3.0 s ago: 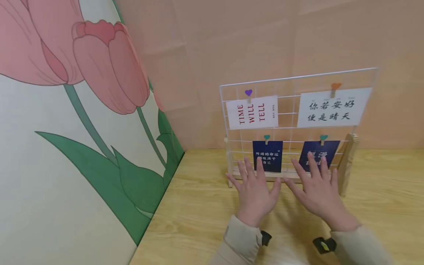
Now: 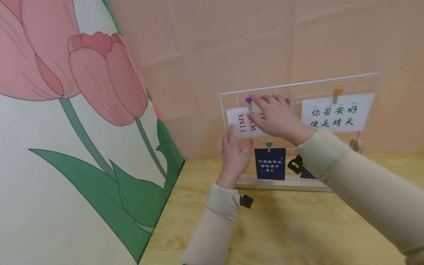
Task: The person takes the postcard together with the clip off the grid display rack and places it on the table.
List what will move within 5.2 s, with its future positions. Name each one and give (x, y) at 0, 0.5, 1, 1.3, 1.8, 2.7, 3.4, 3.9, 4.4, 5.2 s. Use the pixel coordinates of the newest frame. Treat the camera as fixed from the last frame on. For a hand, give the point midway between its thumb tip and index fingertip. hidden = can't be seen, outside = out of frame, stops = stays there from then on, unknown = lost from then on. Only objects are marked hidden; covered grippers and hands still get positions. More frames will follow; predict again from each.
white TIME WILL TELL postcard: (250, 121) (252, 122) (254, 121) (253, 121) (253, 121) (255, 124) (266, 144) (270, 167) (269, 193) (266, 238)
purple heart wooden clip: (249, 102) (249, 102) (249, 101) (248, 102) (249, 103) (262, 105) (284, 128) (292, 153) (301, 180) (313, 231)
left hand: (249, 130) (242, 121) (241, 119) (240, 121) (239, 120) (240, 123) (248, 139) (254, 158) (255, 175) (259, 213)
right hand: (256, 104) (256, 101) (256, 98) (255, 101) (257, 101) (271, 103) (291, 126) (300, 153) (308, 180) (321, 233)

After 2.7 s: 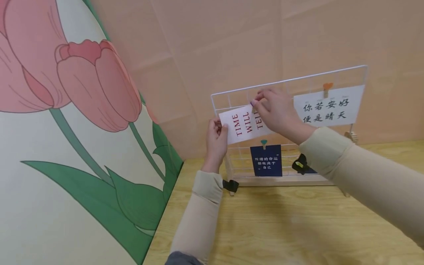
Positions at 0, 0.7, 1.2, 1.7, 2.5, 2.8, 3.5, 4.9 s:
white TIME WILL TELL postcard: (246, 123) (258, 143) (264, 166) (263, 191) (263, 235) (264, 239) (265, 241) (268, 246)
purple heart wooden clip: (253, 104) (276, 126) (285, 150) (296, 177) (310, 227) (310, 231) (316, 241) (317, 241)
left hand: (234, 123) (242, 138) (249, 156) (250, 173) (257, 211) (258, 217) (258, 224) (273, 157)
right hand: (262, 101) (283, 123) (293, 149) (303, 176) (318, 227) (319, 232) (319, 234) (300, 161)

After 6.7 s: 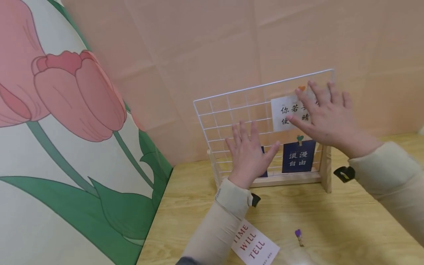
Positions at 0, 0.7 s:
left hand: (276, 130) (292, 127)
right hand: (302, 102) (308, 88)

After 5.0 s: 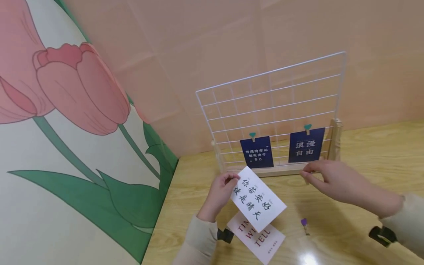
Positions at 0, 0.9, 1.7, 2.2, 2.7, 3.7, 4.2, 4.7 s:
white postcard with black Chinese calligraphy: (257, 198) (254, 220) (253, 223) (252, 223) (251, 226) stops
orange heart wooden clip: (306, 179) hidden hidden (299, 215) (303, 219) stops
left hand: (247, 179) (257, 198) (256, 202) (256, 203) (253, 173) (255, 150) stops
right hand: (310, 176) (310, 210) (308, 218) (308, 218) (290, 194) (260, 145) (258, 138) (261, 136)

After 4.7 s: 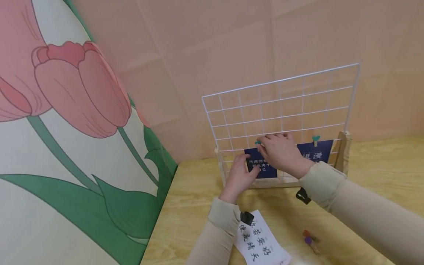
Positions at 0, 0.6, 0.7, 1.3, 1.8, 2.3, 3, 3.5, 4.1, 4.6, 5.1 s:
navy postcard with three lines of small text: (261, 163) (259, 163) (259, 163) (260, 166) (258, 172) (267, 187) (261, 202) (255, 219) (257, 235) (261, 243) (268, 250)
teal heart wooden clip: (258, 144) (257, 146) (257, 147) (258, 145) (261, 144) (278, 156) (295, 188) (302, 217) (311, 234) (316, 241) (322, 251)
left hand: (262, 160) (261, 157) (261, 156) (260, 157) (256, 158) (261, 163) (256, 180) (252, 194) (254, 207) (256, 213) (258, 210)
right hand: (266, 144) (266, 146) (267, 147) (269, 145) (271, 144) (288, 156) (305, 189) (310, 217) (320, 234) (329, 243) (330, 238)

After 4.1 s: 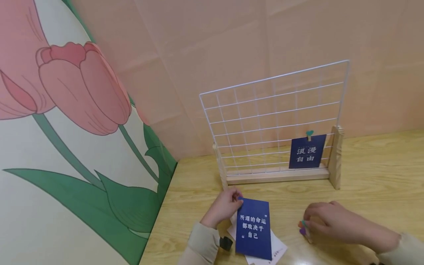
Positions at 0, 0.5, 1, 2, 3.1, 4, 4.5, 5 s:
navy postcard with three lines of small text: (254, 227) (258, 235) (265, 243) stops
teal heart wooden clip: (305, 225) (309, 232) (315, 241) stops
left hand: (251, 201) (253, 206) (255, 204) (267, 157) (300, 155) (311, 159) stops
right hand: (314, 226) (322, 234) (323, 229) (292, 166) (312, 141) (317, 137) stops

